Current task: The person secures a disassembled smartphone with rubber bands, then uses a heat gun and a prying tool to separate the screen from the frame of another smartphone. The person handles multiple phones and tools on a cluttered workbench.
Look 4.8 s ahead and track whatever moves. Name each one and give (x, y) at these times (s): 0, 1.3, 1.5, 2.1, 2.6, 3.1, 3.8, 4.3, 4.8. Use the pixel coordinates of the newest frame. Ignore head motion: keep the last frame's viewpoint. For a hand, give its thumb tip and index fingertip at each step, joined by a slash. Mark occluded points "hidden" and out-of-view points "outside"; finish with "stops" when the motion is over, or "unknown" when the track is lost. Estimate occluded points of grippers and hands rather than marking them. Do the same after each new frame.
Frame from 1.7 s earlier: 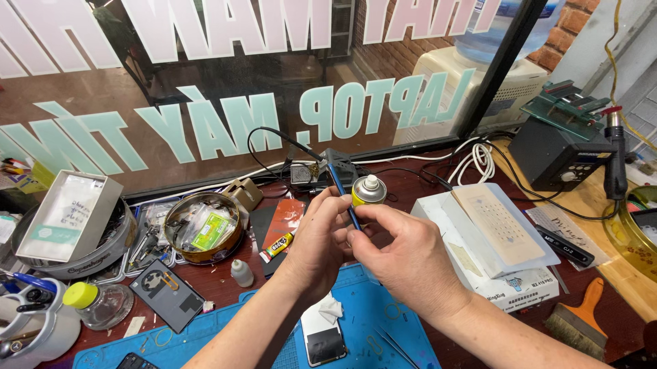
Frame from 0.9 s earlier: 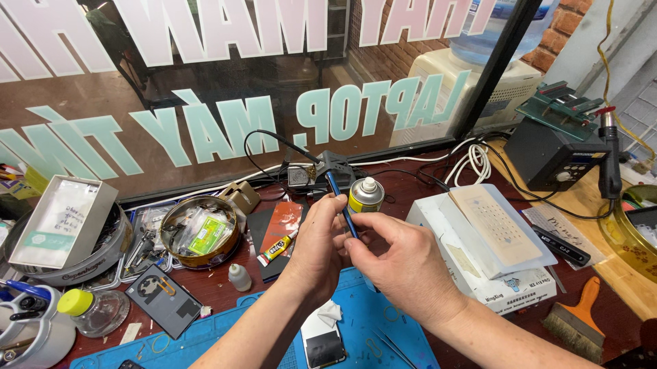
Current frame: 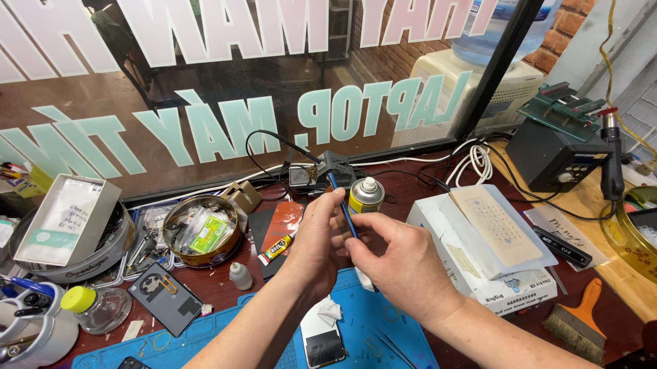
blue smartphone: (347, 215) (365, 220) (366, 220) (373, 211) (378, 211) (372, 215) (385, 219) (419, 214) (420, 212)
left hand: (337, 191)/(348, 203) (339, 213)/(352, 204) (340, 212)/(351, 200) (361, 201)/(361, 189) (340, 196)/(351, 188) (344, 202)/(354, 193) (356, 205)/(361, 204) (385, 197)/(388, 199) (388, 201)/(389, 203)
right hand: (351, 243)/(349, 219) (387, 217)/(386, 201) (390, 217)/(386, 202) (369, 224)/(361, 209) (404, 198)/(368, 209) (395, 209)/(370, 211) (414, 196)/(366, 216) (440, 202)/(401, 205) (450, 194)/(403, 207)

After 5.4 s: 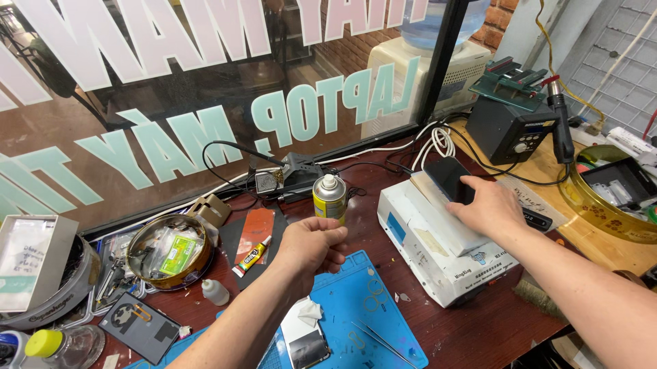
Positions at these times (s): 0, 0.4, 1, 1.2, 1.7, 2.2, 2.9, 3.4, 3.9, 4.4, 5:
blue smartphone: (457, 184) (446, 195) (467, 182) (463, 185) (432, 195) (438, 197) (436, 197) (430, 200) (424, 200) (426, 201) (430, 196)
left hand: (343, 232)/(339, 230) (348, 245)/(349, 246) (458, 244)/(443, 214) (462, 244)/(439, 211) (406, 235)/(395, 213) (340, 299)/(331, 280) (395, 243)/(387, 215) (443, 242)/(435, 204) (438, 242)/(428, 203) (423, 246)/(403, 208) (320, 212)/(306, 212)
right hand: (448, 209)/(464, 179) (442, 219)/(456, 191) (460, 205)/(479, 180) (459, 210)/(476, 184) (431, 219)/(445, 191) (437, 224)/(451, 194) (432, 221)/(449, 191) (509, 242)/(514, 257) (483, 243)/(460, 268) (456, 211)/(463, 191) (435, 235)/(438, 195)

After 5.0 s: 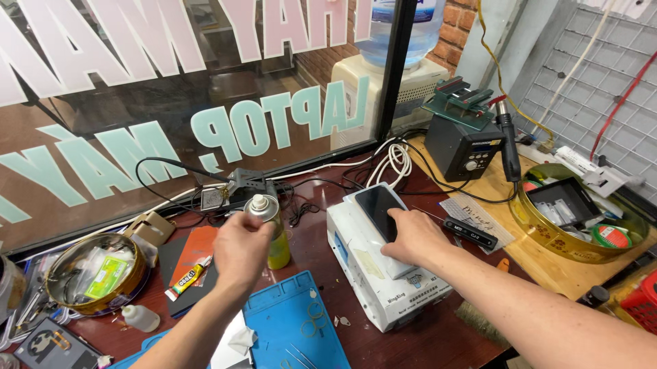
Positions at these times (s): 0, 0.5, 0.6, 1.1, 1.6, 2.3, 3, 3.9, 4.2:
yellow spray can: (270, 231) (246, 202) (240, 198) (239, 207) stops
left hand: (272, 228)/(260, 228) (266, 198)/(238, 188) (257, 194)/(228, 185) (246, 229)/(220, 219) (283, 309)/(272, 303) (279, 315)/(269, 310) (301, 276)/(295, 261) (373, 274)/(376, 234) (374, 273)/(377, 233)

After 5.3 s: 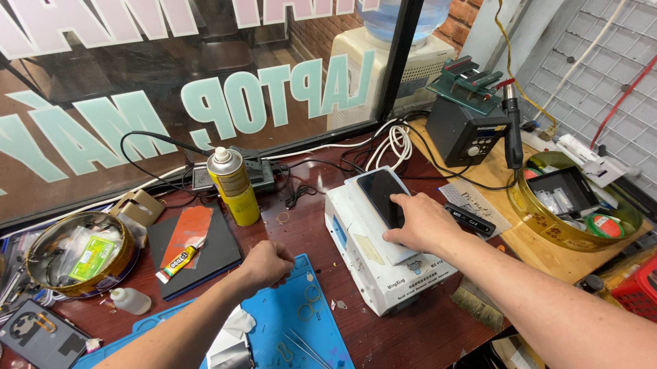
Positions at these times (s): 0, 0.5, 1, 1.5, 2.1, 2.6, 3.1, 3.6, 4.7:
blue smartphone: (388, 199) (383, 200) (398, 179) (370, 194) (363, 197) (354, 201) (355, 201) (360, 199) (360, 200)
left hand: (291, 265)/(292, 268) (378, 228)/(375, 216) (374, 217)/(356, 186) (349, 188)/(345, 183) (344, 195)/(335, 191) (331, 205)/(325, 201) (333, 206)/(326, 202) (342, 200)/(331, 202) (342, 200)/(331, 203)
right hand: (387, 239)/(396, 196) (390, 232)/(396, 199) (420, 173)/(410, 169) (407, 165)/(401, 166) (424, 238)/(434, 233) (422, 237)/(419, 230) (418, 238)/(421, 230) (424, 228)/(420, 222) (416, 244)/(416, 230)

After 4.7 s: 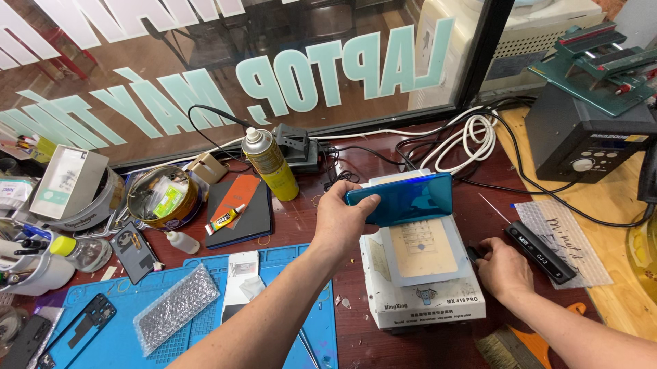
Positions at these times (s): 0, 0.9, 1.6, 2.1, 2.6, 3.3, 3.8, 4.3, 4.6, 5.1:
blue smartphone: (399, 200) (402, 204) (405, 204) (405, 205) (406, 204) (409, 203) (409, 202) (405, 161) (421, 194) (407, 207)
small thin black pry blade: (473, 254) hidden hidden hidden hidden (396, 181) (398, 181) (416, 168) (410, 202) (405, 194)
left hand: (376, 197)/(367, 196) (390, 196)/(376, 199) (394, 196)/(380, 199) (395, 195)/(380, 199) (394, 196)/(379, 198) (393, 195)/(379, 195) (392, 194)/(378, 195) (380, 174)/(381, 170) (387, 171)/(378, 155) (374, 191)/(379, 192)
right hand: (478, 262)/(484, 245) (421, 188)/(421, 180) (424, 191)/(422, 182) (419, 190)/(421, 184) (418, 189)/(419, 183) (414, 183)/(414, 175) (417, 183)/(416, 178) (437, 167)/(428, 169) (430, 199)/(434, 194) (420, 187)/(420, 181)

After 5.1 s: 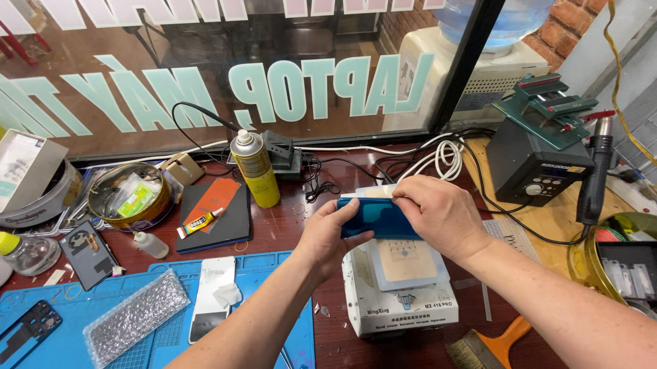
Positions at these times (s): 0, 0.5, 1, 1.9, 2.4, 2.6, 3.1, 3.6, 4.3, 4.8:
blue smartphone: (386, 218) (387, 218) (388, 218) (388, 217) (387, 218) (387, 217) (387, 217) (387, 218) (390, 220) (371, 198)
small thin black pry blade: (394, 203) (390, 198) (386, 192) (400, 181) hidden hidden hidden (392, 196) (391, 194) hidden
left hand: (355, 202)/(358, 204) (357, 201)/(361, 204) (358, 202)/(364, 204) (359, 201)/(363, 202) (358, 200)/(363, 203) (358, 201)/(363, 203) (360, 198)/(364, 203) (361, 201)/(363, 206) (363, 203)/(364, 207) (331, 192)/(335, 196)
right hand: (399, 199)/(400, 194) (393, 202)/(395, 197) (391, 199)/(393, 194) (406, 184)/(404, 177) (402, 200)/(401, 195) (400, 199)/(401, 193) (400, 201)/(402, 196) (399, 199)/(398, 193) (396, 201)/(398, 201) (446, 180)/(446, 188)

